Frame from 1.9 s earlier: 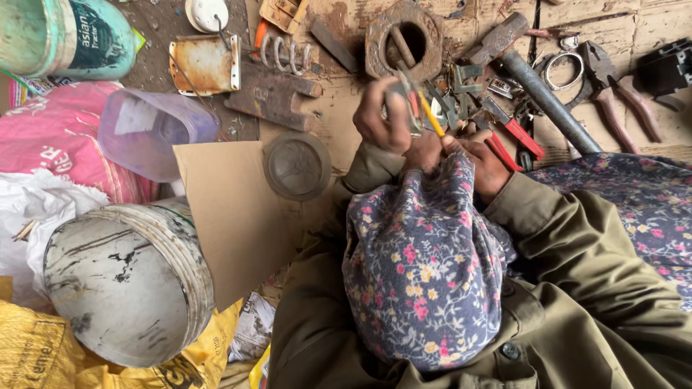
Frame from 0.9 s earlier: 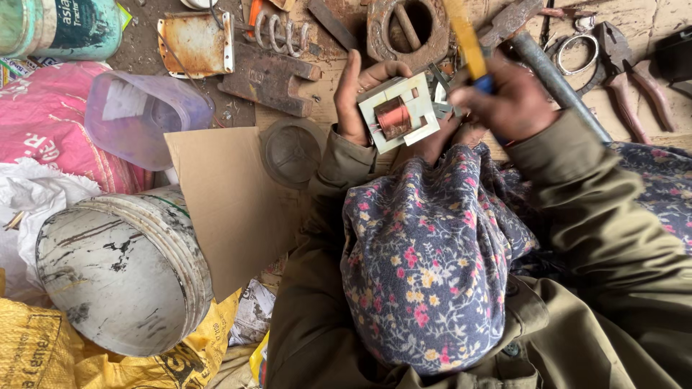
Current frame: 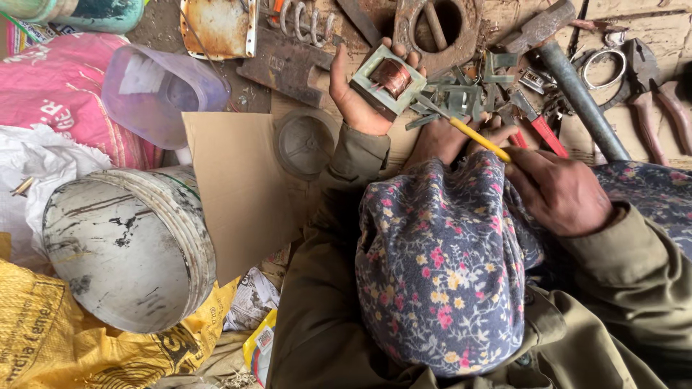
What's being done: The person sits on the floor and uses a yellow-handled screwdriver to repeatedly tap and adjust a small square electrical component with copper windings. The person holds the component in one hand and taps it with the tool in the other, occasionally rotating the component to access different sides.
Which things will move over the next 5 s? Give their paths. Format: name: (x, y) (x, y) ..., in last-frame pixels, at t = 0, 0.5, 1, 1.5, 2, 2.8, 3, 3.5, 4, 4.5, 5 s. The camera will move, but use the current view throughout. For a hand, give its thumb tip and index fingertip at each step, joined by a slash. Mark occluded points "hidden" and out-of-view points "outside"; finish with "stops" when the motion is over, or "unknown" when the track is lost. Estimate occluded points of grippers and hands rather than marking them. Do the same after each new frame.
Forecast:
yellow-handled screwdriver: (476, 136) (485, 136) (514, 84) (497, 60) (437, 110) (423, 105) (442, 59) (433, 73) (414, 58) (455, 47) (448, 46)
small square transformer with copper coil: (389, 79) (392, 79) (400, 98) (429, 114) (439, 146) (441, 124) (442, 100) (429, 103) (395, 98) (392, 85) (400, 81)
left hand: (338, 51)/(387, 44) (345, 51)/(393, 46) (339, 62)/(395, 54) (374, 60)/(461, 47) (393, 66)/(478, 80) (385, 57)/(469, 53) (414, 63)/(454, 61) (401, 75)/(429, 71) (372, 68)/(401, 64) (370, 65)/(397, 58) (372, 61)/(406, 51)
right hand: (508, 169)/(507, 153) (512, 174)/(512, 161) (500, 135)/(511, 130) (474, 129)/(495, 80) (480, 183)/(477, 108) (468, 161)/(463, 85) (455, 149)/(474, 62) (462, 142)/(482, 59) (435, 150)/(452, 52) (456, 151)/(492, 46) (447, 129)/(478, 60)

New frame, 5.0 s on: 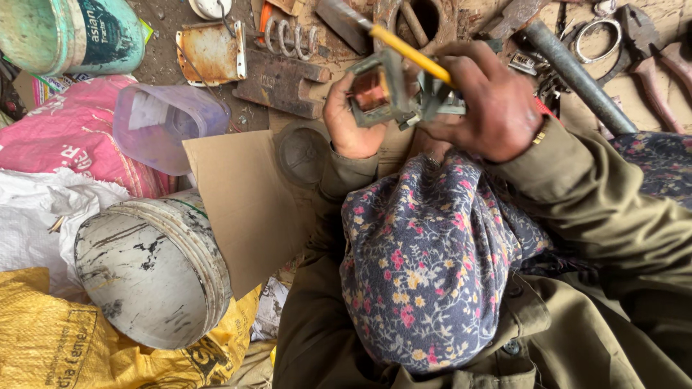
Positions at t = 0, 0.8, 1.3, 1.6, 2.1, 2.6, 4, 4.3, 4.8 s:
yellow-handled screwdriver: (409, 53) (456, 43) (470, 109) (477, 155) (491, 137) (490, 138) (527, 118) (519, 122) (500, 137)
small square transformer with copper coil: (375, 90) (403, 100) (379, 102) (377, 99) (384, 97) (395, 110) (384, 112) (392, 125) (407, 129)
left hand: (345, 74)/(376, 61) (364, 75)/(398, 77) (347, 82)/(381, 62) (345, 81)/(372, 64) (352, 81)/(361, 70) (371, 84)/(383, 79) (343, 80)/(378, 75) (358, 84)/(399, 82) (382, 88)/(414, 90)
right hand: (422, 132)/(439, 63) (431, 128)/(461, 68) (503, 145)/(500, 122) (516, 187)/(511, 157) (538, 166)/(531, 131) (544, 156)/(527, 124) (568, 134)/(562, 105) (568, 131)/(556, 107) (549, 135)/(530, 117)

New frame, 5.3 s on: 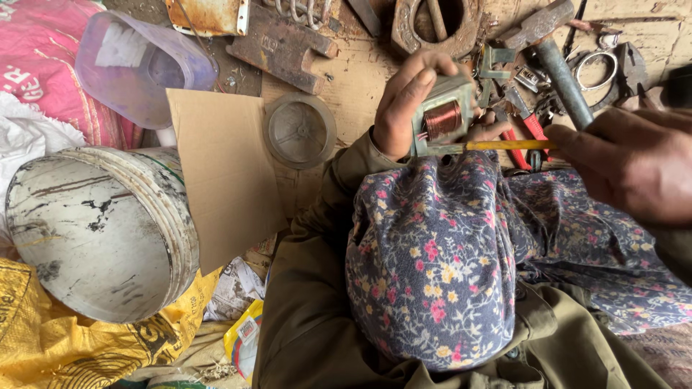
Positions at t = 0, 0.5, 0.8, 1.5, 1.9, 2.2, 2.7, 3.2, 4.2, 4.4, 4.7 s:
yellow-handled screwdriver: (507, 145) (491, 107) (548, 119) (519, 116) (499, 124) (480, 127) (488, 63) (470, 85) (525, 110) (520, 113) (521, 105)
small square transformer with copper coil: (442, 116) (410, 74) (416, 73) (431, 90) (423, 90) (416, 85) (424, 77) (434, 87) (420, 116) (425, 125) (438, 107)
left hand: (426, 76)/(450, 74) (391, 57)/(394, 38) (379, 46)/(395, 35) (400, 64)/(413, 45) (385, 75)/(394, 53) (376, 62)/(397, 45) (385, 62)/(395, 52) (398, 49)/(411, 46) (378, 49)/(434, 39) (396, 55)/(450, 49) (409, 55)/(443, 32)
right hand: (560, 149)/(547, 128) (545, 133)/(542, 113) (593, 136)/(599, 121) (565, 130)/(566, 110) (550, 145)/(552, 132) (518, 154)/(508, 141) (479, 130)/(498, 107) (449, 126)/(458, 122) (555, 128)/(570, 111) (555, 130)/(568, 112) (556, 118)/(568, 97)

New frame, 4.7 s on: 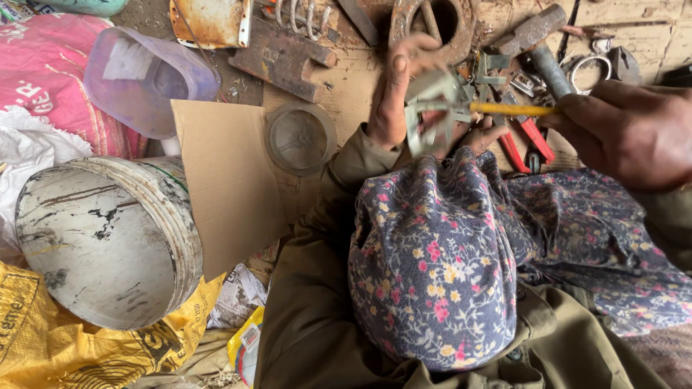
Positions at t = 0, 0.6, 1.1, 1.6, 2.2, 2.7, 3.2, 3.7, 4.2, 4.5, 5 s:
yellow-handled screwdriver: (509, 109) (495, 117) (496, 114) (486, 113) (443, 125) (432, 55) (467, 56) (494, 43) (468, 58) (504, 84) (436, 22)
small square transformer with copper coil: (430, 113) (413, 90) (429, 117) (435, 123) (346, 64) (413, 86) (416, 74) (423, 78) (415, 90) (381, 75) (398, 76)
left hand: (400, 65)/(432, 42) (359, 62)/(392, 27) (386, 54)/(437, 45) (402, 54)/(442, 67) (308, 73)/(311, 29) (337, 43)/(402, 37) (355, 66)/(391, 41) (369, 74)/(399, 37) (342, 80)/(385, 39) (307, 71)/(361, 26) (329, 64)/(381, 32)
right hand: (544, 120)/(554, 101) (531, 131)/(547, 110) (536, 127)/(538, 110) (508, 133)/(506, 123) (469, 150)/(483, 140) (416, 145)/(453, 63) (429, 128)/(468, 73) (423, 132)/(460, 64) (428, 149)/(477, 81) (469, 172)/(518, 100) (408, 158)/(464, 35)

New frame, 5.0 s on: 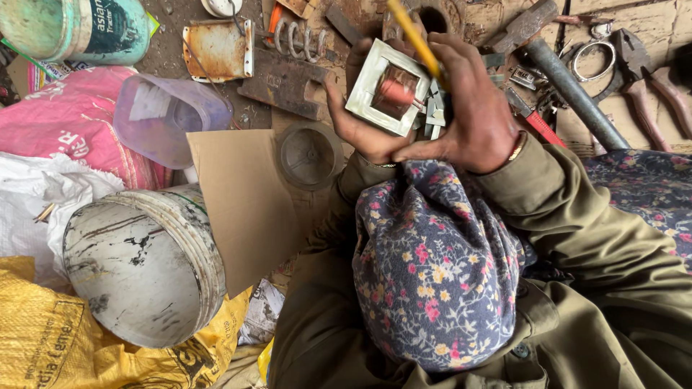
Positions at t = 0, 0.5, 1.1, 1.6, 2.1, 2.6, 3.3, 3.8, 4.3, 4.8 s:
yellow-handled screwdriver: (414, 38) (490, 94) (436, 47) (498, 79) (432, 50) (444, 69) (442, 71) (471, 65) (469, 78) (464, 74)
small square transformer with copper coil: (390, 89) (373, 82) (388, 86) (373, 84) (393, 86) (387, 89) (370, 89) (398, 97) (409, 105) (415, 111)
left hand: (324, 84)/(368, 50) (317, 75)/(371, 40) (328, 81)/(389, 46) (310, 80)/(360, 56) (325, 79)/(389, 47) (328, 77)/(393, 52) (310, 79)/(372, 53) (342, 78)/(392, 61) (343, 90)/(379, 67) (345, 110)/(368, 71)
right hand: (403, 168)/(442, 47) (465, 130)/(496, 117) (396, 137)/(445, 63) (427, 139)/(482, 94) (393, 147)/(446, 59) (416, 163)/(456, 91) (416, 163)/(453, 90) (424, 147)/(468, 84) (422, 156)/(469, 96) (424, 165)/(459, 90)

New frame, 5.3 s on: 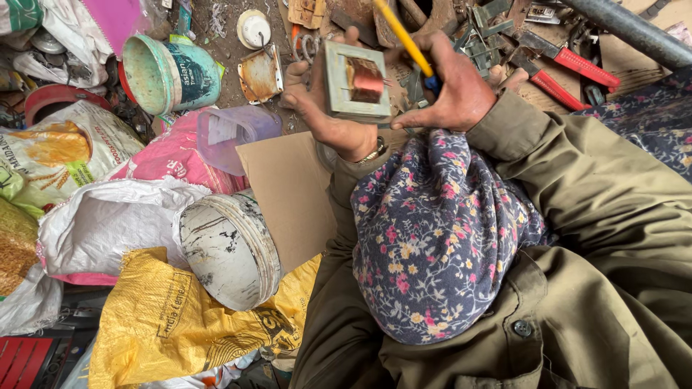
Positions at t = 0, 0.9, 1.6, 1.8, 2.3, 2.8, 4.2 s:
yellow-handled screwdriver: (403, 37) (414, 36) (437, 30) (428, 35) (433, 32) (518, 7) outside
small square transformer with copper coil: (359, 82) (366, 81) (376, 77) (377, 75) (390, 80) (459, 43) (470, 37)
left hand: (288, 97)/(308, 65) (294, 90)/(320, 67) (326, 72)/(342, 49) (327, 70)/(336, 48) (362, 80)/(336, 55) (312, 110)/(295, 69) (410, 71)/(376, 34)
right hand: (393, 134)/(400, 43) (394, 132)/(415, 48) (400, 110)/(430, 41) (396, 123)/(424, 57) (417, 119)/(427, 52) (454, 87)/(499, 11) (508, 28)/(507, 14)

